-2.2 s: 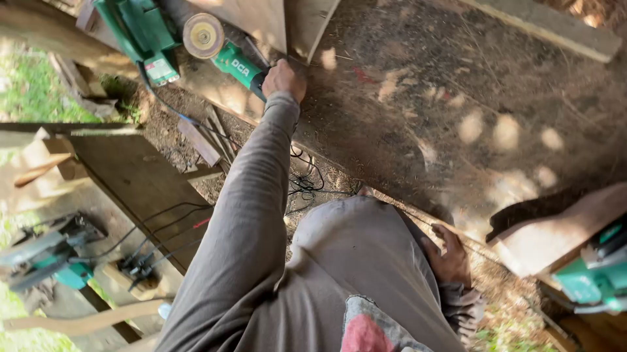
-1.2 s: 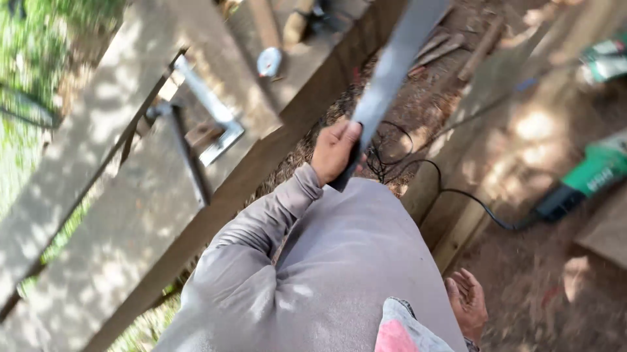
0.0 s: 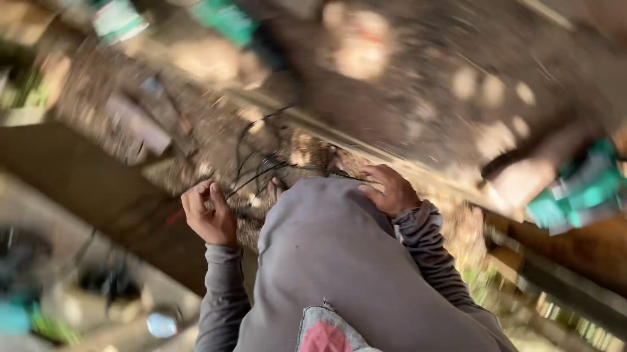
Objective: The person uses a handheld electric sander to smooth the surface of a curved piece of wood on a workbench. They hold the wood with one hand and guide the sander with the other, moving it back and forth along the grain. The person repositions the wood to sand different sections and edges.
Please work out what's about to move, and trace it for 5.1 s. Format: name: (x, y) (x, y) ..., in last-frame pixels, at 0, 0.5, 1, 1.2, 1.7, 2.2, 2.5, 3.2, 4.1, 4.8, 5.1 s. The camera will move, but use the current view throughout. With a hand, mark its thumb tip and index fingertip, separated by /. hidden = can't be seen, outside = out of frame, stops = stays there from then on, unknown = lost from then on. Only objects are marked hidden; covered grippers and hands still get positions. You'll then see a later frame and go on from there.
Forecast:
green angle grinder with sanding disc: (230, 23) (230, 23) (230, 23) (230, 23) (230, 23) outside outside (425, 65) (420, 54) (405, 53) (446, 64)
curved tapered wood piece: (537, 164) (537, 164) (537, 164) (537, 164) outside (619, 147) (619, 152) outside stops
left hand: (212, 186)/(210, 183) (599, 299)/outside unknown
right hand: (363, 188)/(364, 170) (587, 260)/(585, 255) (597, 303)/(626, 331) (561, 228)/outside (572, 239)/(606, 255) (558, 181)/(568, 182) (534, 185)/(560, 186) (467, 180)/(455, 146) (482, 159)/(483, 155) (462, 147)/(449, 143) (474, 167)/(469, 165)

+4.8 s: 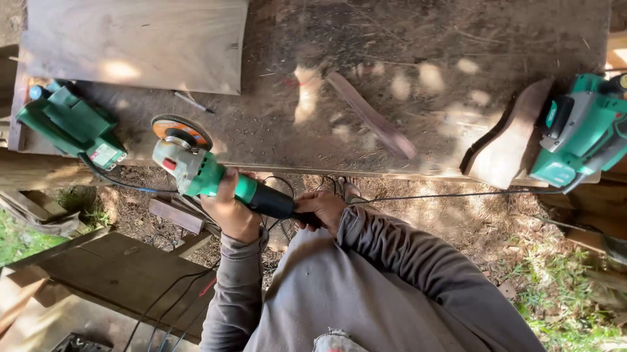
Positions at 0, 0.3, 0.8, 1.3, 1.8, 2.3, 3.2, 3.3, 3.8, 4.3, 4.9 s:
green angle grinder with sanding disc: (218, 178) (246, 160) (337, 165) (369, 170) (369, 168) (352, 155) (368, 167) (364, 164) (349, 157) stops
curved tapered wood piece: (372, 116) (372, 116) (421, 117) (418, 116) (418, 114) (419, 105) (418, 115) (419, 113) (421, 104) stops
left hand: (232, 172)/(233, 166) (265, 155)/(262, 152) (368, 172)/(357, 156) (403, 184)/(384, 161) (403, 182)/(383, 158) (386, 166)/(374, 152) (403, 181)/(384, 159) (402, 177)/(388, 158) (384, 166)/(377, 162) (390, 168)/(378, 156) (382, 165)/(374, 160)
right hand: (299, 203)/(294, 204) (329, 200)/(328, 200) (399, 159)/(416, 145) (403, 159)/(411, 148) (401, 161)/(410, 147) (400, 155)/(409, 147) (401, 162)/(408, 149) (402, 159)/(409, 149) stops

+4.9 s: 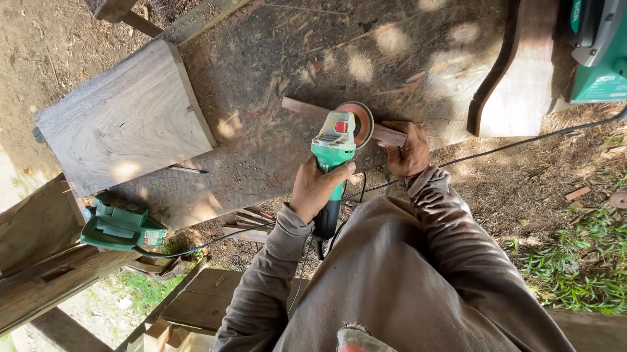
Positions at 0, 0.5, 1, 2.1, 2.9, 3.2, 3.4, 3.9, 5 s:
green angle grinder with sanding disc: (332, 156) (319, 154) (306, 148) (332, 154) (301, 145) (286, 142) (271, 154) (300, 196) (360, 173)
curved tapered wood piece: (326, 114) (358, 127) (345, 124) (374, 132) (351, 127) (346, 127) (349, 127) (384, 146) (409, 167)
left hand: (350, 167)/(346, 160) (339, 160)/(329, 154) (326, 155)/(308, 144) (350, 167)/(342, 155) (320, 152)/(299, 143) (304, 147)/(290, 139) (290, 154)/(282, 149) (318, 204)/(307, 191) (374, 189)/(351, 167)
right hand: (380, 138)/(386, 124) (378, 141)/(385, 125) (377, 141)/(385, 125) (382, 141)/(389, 127) (382, 143)/(390, 128) (382, 145)/(390, 129) (384, 146)/(402, 117) (422, 176)/(430, 166) (442, 195)/(447, 185)

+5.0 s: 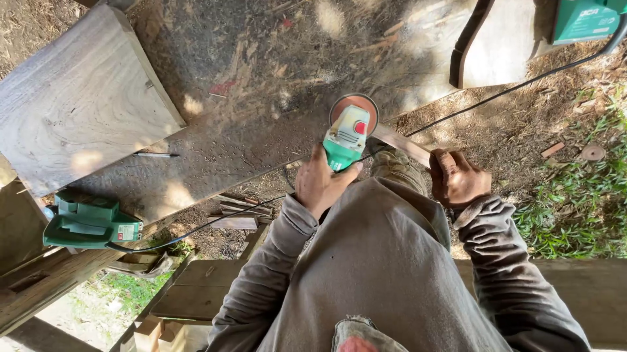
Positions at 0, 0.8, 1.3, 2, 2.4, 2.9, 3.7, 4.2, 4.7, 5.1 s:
green angle grinder with sanding disc: (343, 150) (342, 152) (314, 143) (316, 145) (274, 170) (265, 191) (284, 150) (332, 126) (349, 120) (355, 116)
curved tapered wood piece: (394, 140) (394, 140) (385, 137) (396, 138) (378, 105) (364, 66) (333, 94) (315, 97) (322, 93) (324, 95)
left hand: (360, 166)/(333, 144) (358, 168)/(335, 145) (336, 153)/(324, 138) (336, 158)/(318, 140) (296, 176)/(291, 167) (284, 193)/(280, 185) (305, 159)/(284, 148) (348, 139)/(322, 124) (365, 133)/(338, 121) (371, 130)/(343, 116)
right hand: (430, 166)/(434, 155) (428, 167)/(434, 153) (430, 167)/(432, 151) (432, 170)/(438, 158) (418, 141)/(420, 118) (405, 83)/(423, 62) (367, 123)/(393, 67) (366, 127)/(391, 70) (366, 128)/(388, 71) (368, 127)/(387, 74)

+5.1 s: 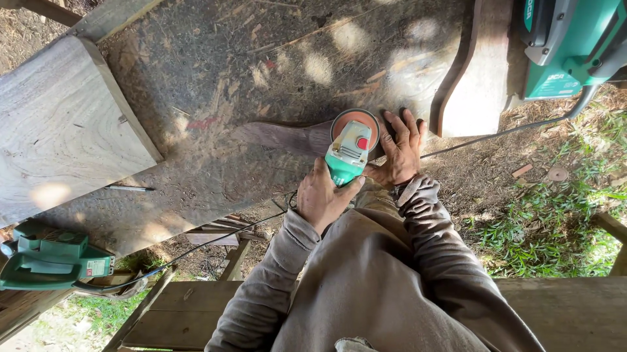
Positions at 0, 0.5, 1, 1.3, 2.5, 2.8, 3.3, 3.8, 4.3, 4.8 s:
green angle grinder with sanding disc: (345, 164) (333, 180) (308, 171) (291, 169) (333, 165) (343, 160) (347, 175) (341, 185) (313, 173) (295, 165)
curved tapered wood piece: (313, 137) (311, 137) (343, 138) (332, 140) (310, 139) (312, 140) (314, 138) (314, 133) (344, 138) (334, 140)
left hand: (361, 180)/(333, 162) (349, 195)/(322, 180) (326, 181)/(300, 172) (310, 178)/(289, 169) (351, 180)/(325, 165) (362, 177)/(333, 159) (364, 191)/(337, 172) (356, 199)/(329, 182) (332, 185)/(307, 170) (315, 176)/(292, 168)

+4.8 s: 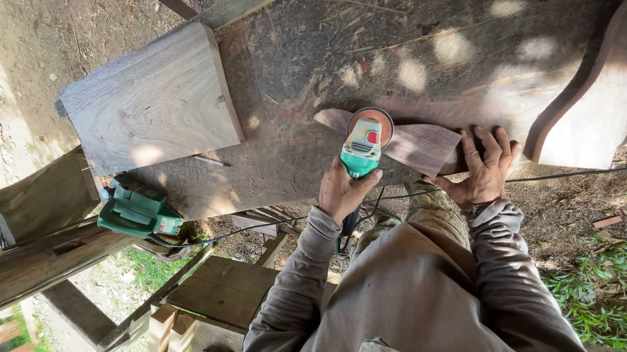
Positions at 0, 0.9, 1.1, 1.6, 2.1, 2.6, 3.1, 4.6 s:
green angle grinder with sanding disc: (360, 159) (317, 146) (318, 148) (367, 160) (412, 170) (421, 177) (389, 178) (367, 163)
curved tapered wood piece: (402, 143) (396, 144) (395, 142) (406, 144) (385, 137) (386, 133) (376, 129) (410, 126)
left hand: (379, 174)/(354, 163) (337, 155)/(323, 148) (339, 155)/(325, 145) (386, 174)/(362, 157) (430, 189)/(402, 168) (437, 198)/(408, 174) (408, 194)/(378, 178) (385, 180)/(365, 162)
right hand: (426, 183)/(463, 132) (426, 184)/(462, 134) (426, 183)/(464, 134) (428, 184)/(466, 133) (427, 182)/(465, 135) (432, 178)/(463, 134) (427, 183)/(463, 135) (431, 178)/(478, 125)

